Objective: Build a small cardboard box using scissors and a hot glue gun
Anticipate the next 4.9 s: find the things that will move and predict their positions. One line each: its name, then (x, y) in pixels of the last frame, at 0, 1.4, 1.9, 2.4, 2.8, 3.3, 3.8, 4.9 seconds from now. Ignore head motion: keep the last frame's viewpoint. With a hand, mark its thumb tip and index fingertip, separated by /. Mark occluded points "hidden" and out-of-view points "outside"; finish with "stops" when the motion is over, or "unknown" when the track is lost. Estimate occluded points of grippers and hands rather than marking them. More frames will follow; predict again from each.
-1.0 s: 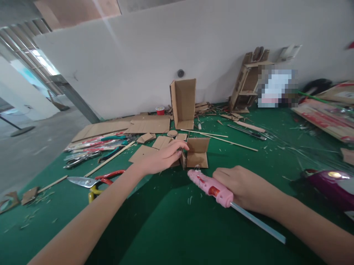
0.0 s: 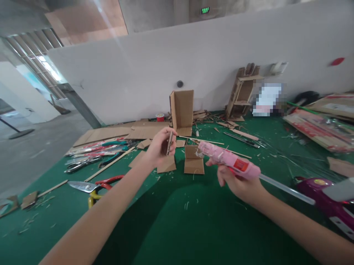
pink hot glue gun: (231, 161) (205, 169) (204, 171) (205, 169) (206, 171) (206, 171) (206, 168) (205, 169)
small flat cardboard square: (169, 144) (174, 151) stops
left hand: (175, 133)/(175, 136) (179, 139)/(180, 148) (179, 140)/(179, 148) stops
right hand: (214, 168)/(216, 173) (194, 171)/(202, 175) (193, 174)/(202, 178) (193, 172)/(204, 178) (194, 174)/(204, 179) (195, 175)/(205, 181) (194, 171)/(204, 177) (192, 174)/(205, 178)

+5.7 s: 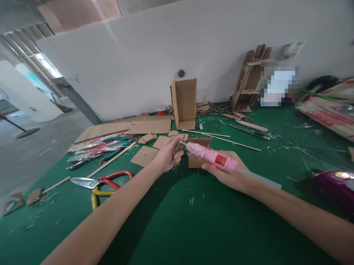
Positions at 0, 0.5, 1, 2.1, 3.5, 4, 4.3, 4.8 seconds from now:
pink hot glue gun: (214, 158) (214, 161) (215, 154) (214, 157) (210, 170) (207, 169) (208, 167) (210, 164)
right hand: (200, 165)/(213, 170) (201, 166)/(213, 172) (202, 162)/(215, 168) (201, 167)/(214, 172) (198, 177)/(203, 173) (199, 177)/(200, 173) (197, 173)/(202, 170) (197, 169)/(206, 171)

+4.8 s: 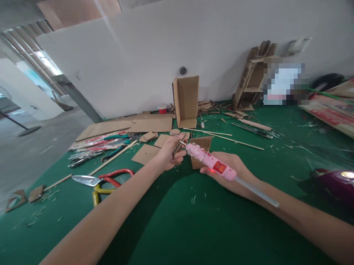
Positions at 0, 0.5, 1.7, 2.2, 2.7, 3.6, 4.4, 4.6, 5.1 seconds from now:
pink hot glue gun: (213, 163) (215, 162) (217, 155) (215, 163) (216, 163) (212, 169) (240, 124) (226, 128) (225, 127)
small flat cardboard square: (178, 146) (177, 146) (179, 146) (179, 146) (179, 146) (179, 145) (176, 139) (178, 138) (185, 130)
left hand: (186, 134)/(186, 142) (185, 134)/(184, 142) (187, 133)/(186, 142) (187, 134)/(186, 142) (186, 134)/(186, 142) (186, 133)/(186, 142) (179, 132)/(181, 130) (178, 134)/(178, 122) (185, 125)/(183, 118)
right hand: (199, 168)/(208, 170) (200, 165)/(213, 170) (204, 160)/(219, 169) (201, 167)/(211, 170) (200, 167)/(210, 171) (200, 175)/(207, 174) (232, 132)/(241, 141) (225, 137)/(235, 142) (224, 135)/(226, 135)

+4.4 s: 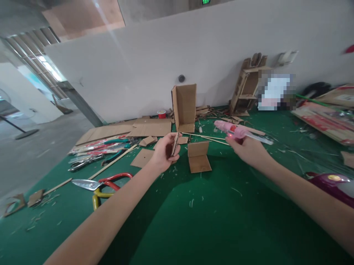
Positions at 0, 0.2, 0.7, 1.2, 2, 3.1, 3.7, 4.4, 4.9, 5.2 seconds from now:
pink hot glue gun: (233, 130) (222, 134) (220, 133) (229, 139) (228, 147) (227, 145) (227, 142) stops
small flat cardboard square: (175, 144) (176, 144) (182, 137) (173, 143) (174, 147) (175, 148) (176, 150) stops
left hand: (178, 138)/(179, 136) (176, 140)/(177, 128) (183, 133)/(181, 126) (178, 129)/(178, 142) (182, 132)/(178, 146) (183, 133)/(176, 149) (184, 134)/(180, 150) (186, 136)/(180, 151) stops
right hand: (226, 138)/(235, 146) (221, 142)/(229, 147) (220, 141)/(221, 140) (219, 148)/(215, 156) (214, 159)/(219, 167) (214, 157)/(226, 167) (216, 153)/(229, 166) (216, 151)/(225, 161) (214, 152)/(221, 160) (215, 152)/(223, 162)

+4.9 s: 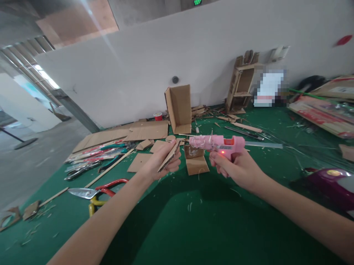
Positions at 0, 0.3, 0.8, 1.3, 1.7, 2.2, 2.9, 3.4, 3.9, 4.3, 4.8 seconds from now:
pink hot glue gun: (218, 144) (219, 143) (219, 145) (219, 148) (219, 152) (219, 150) (219, 145) (220, 146) (220, 150) stops
right hand: (206, 155)/(214, 162) (207, 155)/(216, 164) (207, 157)/(217, 168) (209, 159)/(220, 173) (207, 163)/(219, 174) (206, 161)/(220, 173) (208, 157)/(219, 167) (209, 158)/(220, 168) (209, 160)/(217, 168) (209, 162)/(213, 167) (210, 166)/(218, 172)

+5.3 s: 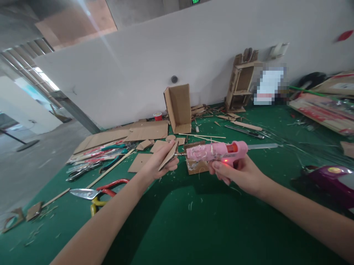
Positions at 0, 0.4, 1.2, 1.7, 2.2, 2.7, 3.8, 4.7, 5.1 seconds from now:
right hand: (208, 165)/(212, 168) (207, 162)/(219, 170) (207, 158)/(218, 166) (207, 158)/(219, 166) (208, 156)/(219, 165) (208, 156)/(214, 163) (207, 160)/(215, 167) (208, 164)/(216, 171) (207, 160)/(216, 169)

